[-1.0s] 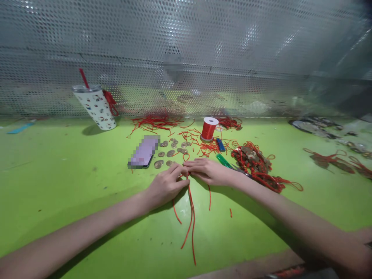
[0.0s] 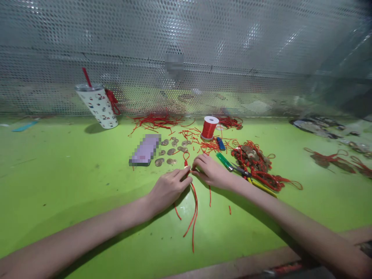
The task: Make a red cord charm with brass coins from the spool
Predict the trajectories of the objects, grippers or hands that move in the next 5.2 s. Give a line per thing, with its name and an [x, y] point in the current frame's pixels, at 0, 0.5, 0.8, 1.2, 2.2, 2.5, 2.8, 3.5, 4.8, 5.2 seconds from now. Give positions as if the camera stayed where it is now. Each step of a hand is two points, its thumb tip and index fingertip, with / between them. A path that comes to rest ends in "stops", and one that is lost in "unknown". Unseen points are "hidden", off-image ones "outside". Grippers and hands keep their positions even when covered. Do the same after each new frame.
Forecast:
left hand: [186, 179]/[187, 181] [186, 179]/[190, 177] [184, 183]/[190, 181] [159, 142]/[153, 134] [166, 144]/[163, 134] [173, 162]/[174, 161] [184, 176]/[186, 175] [186, 181]/[188, 180] [188, 177]/[193, 178] [181, 176]/[187, 178]
right hand: [192, 172]/[193, 171] [194, 173]/[195, 173] [194, 173]/[195, 174] [194, 172]/[195, 174] [194, 171]/[195, 172] [206, 163]/[206, 166] [215, 160]/[216, 162] [207, 167]/[208, 168] [192, 169]/[190, 168] [191, 169]/[190, 168]

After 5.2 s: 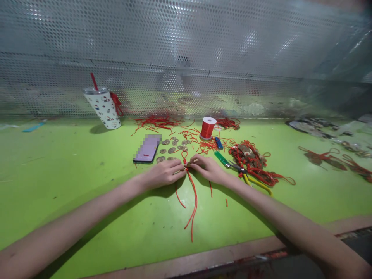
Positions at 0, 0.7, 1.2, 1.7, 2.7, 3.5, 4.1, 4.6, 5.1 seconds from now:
left hand: [180, 172]/[186, 174] [189, 191]/[193, 197] [195, 224]/[203, 231] [193, 177]/[192, 177] [192, 175]/[190, 176] [192, 176]/[191, 176] [192, 174]/[191, 174] [194, 178]/[192, 176] [196, 189]/[195, 183]
right hand: [190, 166]/[189, 166] [190, 165]/[190, 166] [191, 167]/[189, 167] [191, 170]/[188, 170] [194, 169]/[190, 166] [191, 172]/[189, 170] [191, 173]/[187, 170] [193, 172]/[191, 173] [199, 171]/[196, 172]

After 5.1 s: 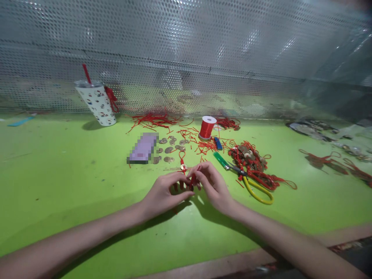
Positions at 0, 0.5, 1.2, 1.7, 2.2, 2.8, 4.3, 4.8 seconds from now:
left hand: [193, 192]/[192, 186] [186, 181]/[186, 177] [182, 177]/[188, 170] [181, 175]/[185, 169] [182, 178]/[184, 175] [182, 186]/[184, 185] [181, 202]/[165, 208] [186, 197]/[177, 204]
right hand: [196, 173]/[194, 175] [193, 194]/[193, 197] [176, 227]/[176, 232] [192, 172]/[194, 172] [193, 173]/[194, 175] [191, 178]/[189, 180] [192, 182]/[192, 186] [196, 175]/[195, 180]

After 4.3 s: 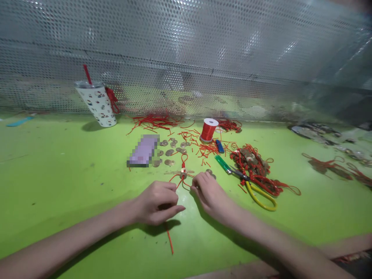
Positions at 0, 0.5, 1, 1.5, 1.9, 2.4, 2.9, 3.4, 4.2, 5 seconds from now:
left hand: [183, 208]/[166, 214] [187, 203]/[177, 210] [198, 218]/[201, 214] [195, 200]/[196, 204] [189, 187]/[192, 186] [187, 177]/[187, 178] [186, 173]/[186, 176] [187, 180]/[189, 183] [188, 178]/[188, 180] [191, 202]/[192, 205]
right hand: [194, 186]/[194, 190] [197, 179]/[196, 184] [192, 183]/[188, 186] [194, 178]/[193, 178] [193, 179]/[192, 176] [195, 181]/[196, 185] [197, 180]/[195, 181] [195, 181]/[195, 180] [194, 181]/[193, 181] [191, 178]/[189, 177]

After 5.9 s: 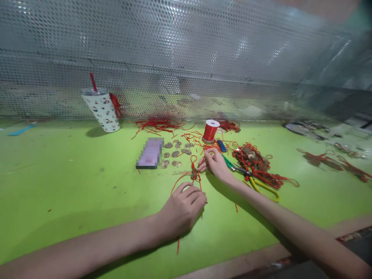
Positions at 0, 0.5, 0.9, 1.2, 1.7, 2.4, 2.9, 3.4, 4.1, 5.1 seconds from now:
left hand: [200, 202]/[206, 204] [210, 208]/[209, 204] [198, 182]/[201, 180] [198, 185]/[202, 180] [198, 188]/[202, 184] [196, 187]/[193, 183] [190, 186]/[189, 189] [190, 175]/[189, 178] [192, 178]/[190, 180] [199, 186]/[197, 176]
right hand: [202, 150]/[206, 154] [204, 152]/[206, 155] [207, 153]/[208, 155] [209, 152]/[210, 155] [208, 152]/[210, 152] [206, 161]/[209, 145] [200, 168]/[198, 164] [186, 200]/[184, 198] [197, 192]/[199, 192] [198, 182]/[194, 182]

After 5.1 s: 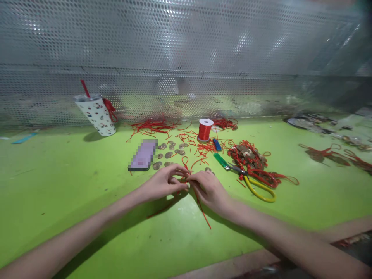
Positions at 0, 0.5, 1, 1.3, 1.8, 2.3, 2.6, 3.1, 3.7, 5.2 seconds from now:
left hand: [190, 187]/[189, 178] [186, 182]/[187, 182] [189, 187]/[185, 185] [189, 187]/[184, 186] [189, 185]/[186, 187] [181, 168]/[179, 170] [184, 169]/[181, 168] [183, 173]/[181, 177] [182, 185]/[183, 191] [192, 186]/[195, 191]
right hand: [190, 183]/[186, 184] [190, 182]/[187, 182] [192, 182]/[186, 182] [191, 181]/[188, 183] [190, 183]/[188, 186] [190, 195]/[186, 194] [188, 207]/[184, 208] [193, 172]/[191, 172] [193, 174]/[193, 177] [196, 183]/[198, 187]

